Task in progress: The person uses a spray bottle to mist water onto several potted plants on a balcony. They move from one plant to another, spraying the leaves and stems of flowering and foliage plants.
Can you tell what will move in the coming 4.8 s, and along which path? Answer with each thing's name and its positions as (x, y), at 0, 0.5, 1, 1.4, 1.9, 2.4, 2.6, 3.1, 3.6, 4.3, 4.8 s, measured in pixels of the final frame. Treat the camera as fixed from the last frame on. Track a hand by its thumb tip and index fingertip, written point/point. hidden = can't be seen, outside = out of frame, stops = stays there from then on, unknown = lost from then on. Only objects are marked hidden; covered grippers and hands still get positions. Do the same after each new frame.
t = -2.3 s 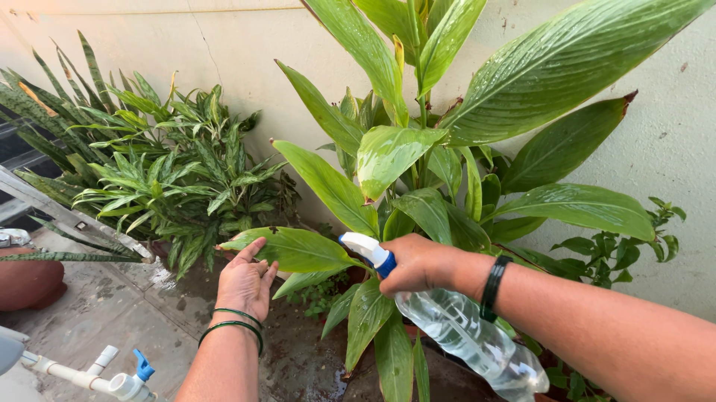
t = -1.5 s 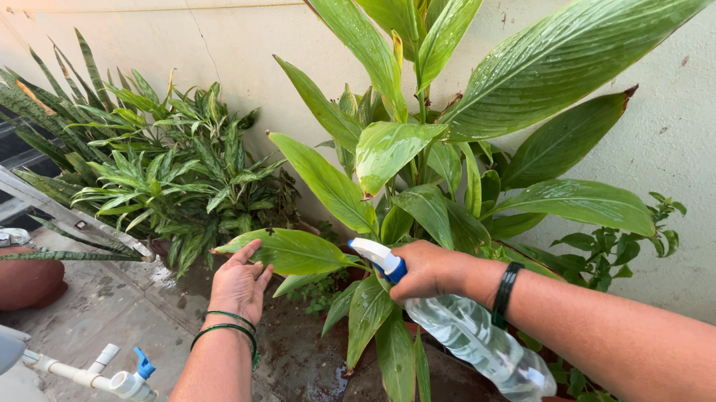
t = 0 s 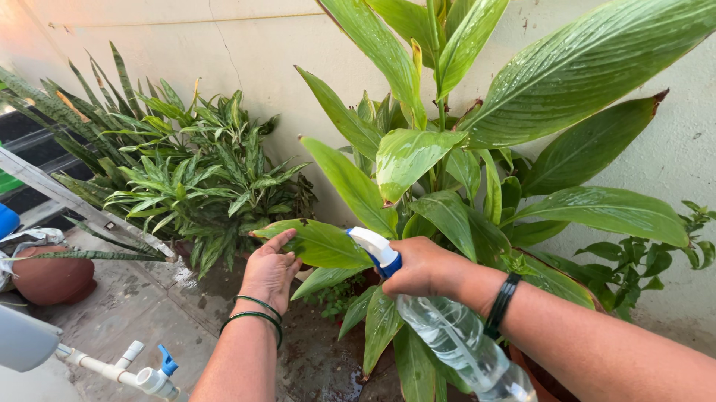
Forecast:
clear spray bottle with white and blue trigger head: (436, 320) (458, 328) (459, 338) (476, 337) (476, 347) (464, 348) (435, 332) (407, 346) (421, 352) (453, 346) (466, 349)
left hand: (293, 257)/(294, 229) (282, 260)/(283, 234) (314, 245)/(266, 218) (313, 235)/(314, 229) (316, 293)/(306, 273) (324, 291)/(308, 275) (326, 293)/(307, 277) (316, 299)/(311, 282) (314, 328)/(309, 300) (318, 330)/(311, 305) (312, 331)/(307, 307)
right hand: (387, 290)/(384, 271) (411, 299)/(406, 280) (408, 307)/(402, 292) (430, 311)/(423, 292) (430, 323)/(420, 304) (424, 325)/(415, 307) (392, 312)/(387, 295) (366, 327)/(359, 308) (381, 335)/(375, 317) (408, 320)/(403, 307) (414, 325)/(417, 307)

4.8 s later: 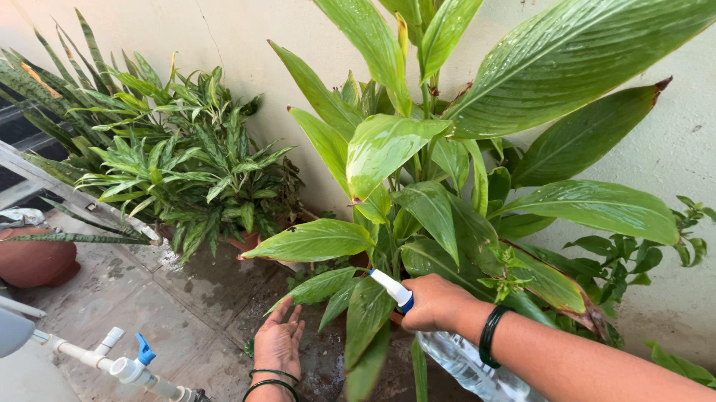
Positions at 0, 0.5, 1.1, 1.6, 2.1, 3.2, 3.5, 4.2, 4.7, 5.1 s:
clear spray bottle with white and blue trigger head: (451, 347) (449, 356) (470, 363) (470, 364) (442, 359) (468, 287) (484, 253) (509, 212) (529, 216) (549, 223)
left hand: (294, 324)/(291, 298) (338, 305)/(315, 316) (347, 321)/(346, 317) (315, 299)/(314, 295) (339, 282)/(335, 272) (347, 170)/(300, 146) (385, 174)/(302, 111) (407, 179)/(382, 147) (453, 192)/(449, 143) (440, 158)/(419, 94)
right hand: (398, 322)/(402, 303) (409, 327)/(401, 307) (427, 339)/(419, 322) (432, 343)/(422, 323) (398, 330)/(390, 305) (427, 247)/(428, 224) (451, 212)/(450, 188) (485, 169)/(481, 143) (504, 174)/(495, 149) (515, 185)/(503, 153)

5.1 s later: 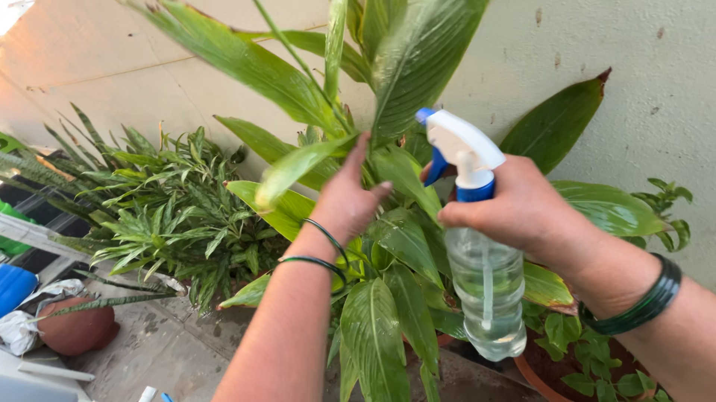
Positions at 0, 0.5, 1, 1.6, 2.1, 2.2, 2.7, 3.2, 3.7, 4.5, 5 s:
clear spray bottle with white and blue trigger head: (484, 248) (478, 271) (489, 284) (492, 297) (503, 302) (505, 304) (512, 319) (515, 325) (499, 328) (484, 339) (479, 367)
left hand: (391, 189)/(362, 131) (371, 187)/(343, 133) (375, 184)/(373, 176) (359, 200)/(362, 161) (366, 216)/(350, 165) (378, 220)/(352, 173) (393, 232)/(354, 205) (399, 274)/(371, 251) (361, 313)/(354, 284) (341, 328)/(331, 299) (339, 320)/(328, 300)
right hand: (445, 215)/(433, 184) (438, 240)/(432, 218) (449, 246)/(445, 224) (449, 257)/(451, 238) (458, 263)/(454, 241) (460, 266)/(458, 244) (465, 288)/(462, 261) (464, 295)/(457, 265) (455, 303)/(448, 285) (439, 313)/(429, 299) (430, 340)/(415, 319)

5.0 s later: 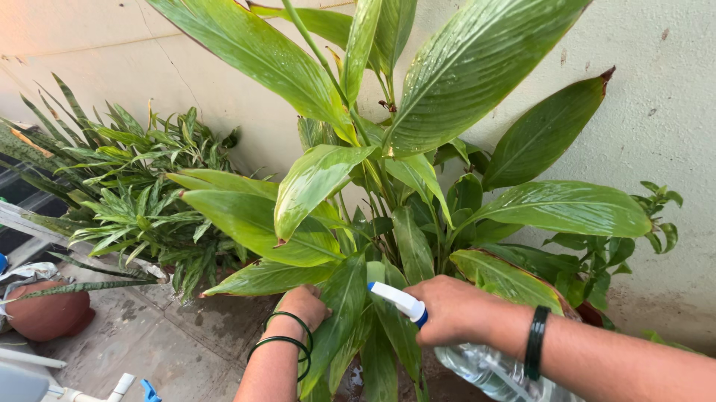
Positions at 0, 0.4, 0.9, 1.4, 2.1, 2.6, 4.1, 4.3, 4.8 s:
clear spray bottle with white and blue trigger head: (470, 360) (461, 373) (442, 369) (412, 347) outside outside outside outside outside
left hand: (328, 313)/(317, 294) (333, 300)/(319, 291) (340, 288)/(334, 276) (315, 274)/(316, 260) (156, 390)/(159, 379) outside outside outside outside
right hand: (422, 333)/(406, 312) (418, 350)/(399, 326) (396, 343)/(385, 321) (366, 313)/(356, 283) outside outside outside outside outside

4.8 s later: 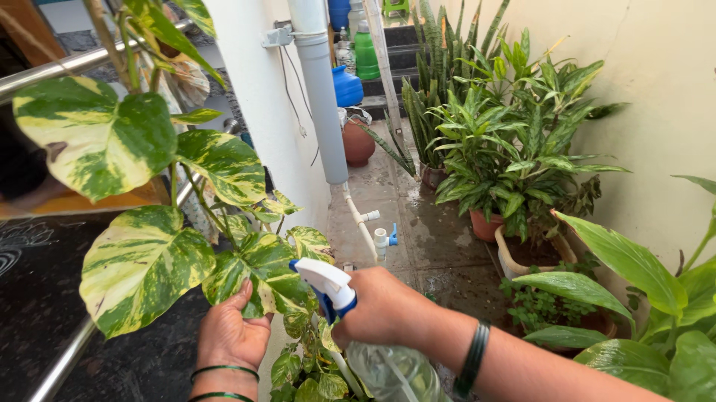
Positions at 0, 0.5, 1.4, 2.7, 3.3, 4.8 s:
clear spray bottle with white and blue trigger head: (380, 358) (378, 330) (380, 347) (360, 351) (346, 367) (303, 332)
left hand: (243, 281)/(246, 270) (241, 289)/(244, 280) (239, 287)/(236, 275) (241, 287)/(229, 269) (164, 294)/(144, 271) (208, 289)/(221, 276)
right hand: (339, 344)/(336, 320) (332, 313)/(332, 297) (341, 331)/(333, 312) (319, 330)/(311, 303) (298, 340)/(297, 313) (257, 312)/(241, 285)

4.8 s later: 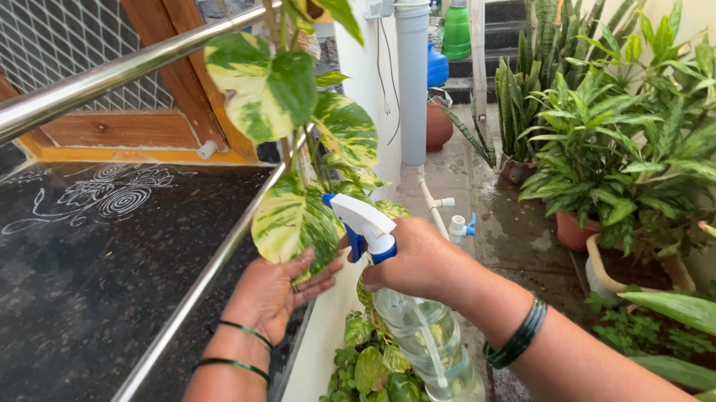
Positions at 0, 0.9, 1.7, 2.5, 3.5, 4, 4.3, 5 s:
clear spray bottle with white and blue trigger head: (409, 312) (410, 288) (422, 266) (442, 284) (451, 313) (457, 283) (452, 274) (442, 281)
left hand: (311, 252)/(321, 242) (277, 232)/(274, 208) (291, 255)/(283, 225) (280, 262)/(270, 233) (277, 269)/(266, 240) (279, 270)/(266, 239) (283, 271)/(270, 242) (289, 273)/(277, 242)
right hand: (366, 283)/(350, 254) (370, 268)/(363, 249) (379, 251)/(368, 241) (398, 277)/(384, 266) (403, 304)/(390, 289) (406, 268)/(398, 252) (400, 257)/(396, 241) (387, 272)/(376, 257)

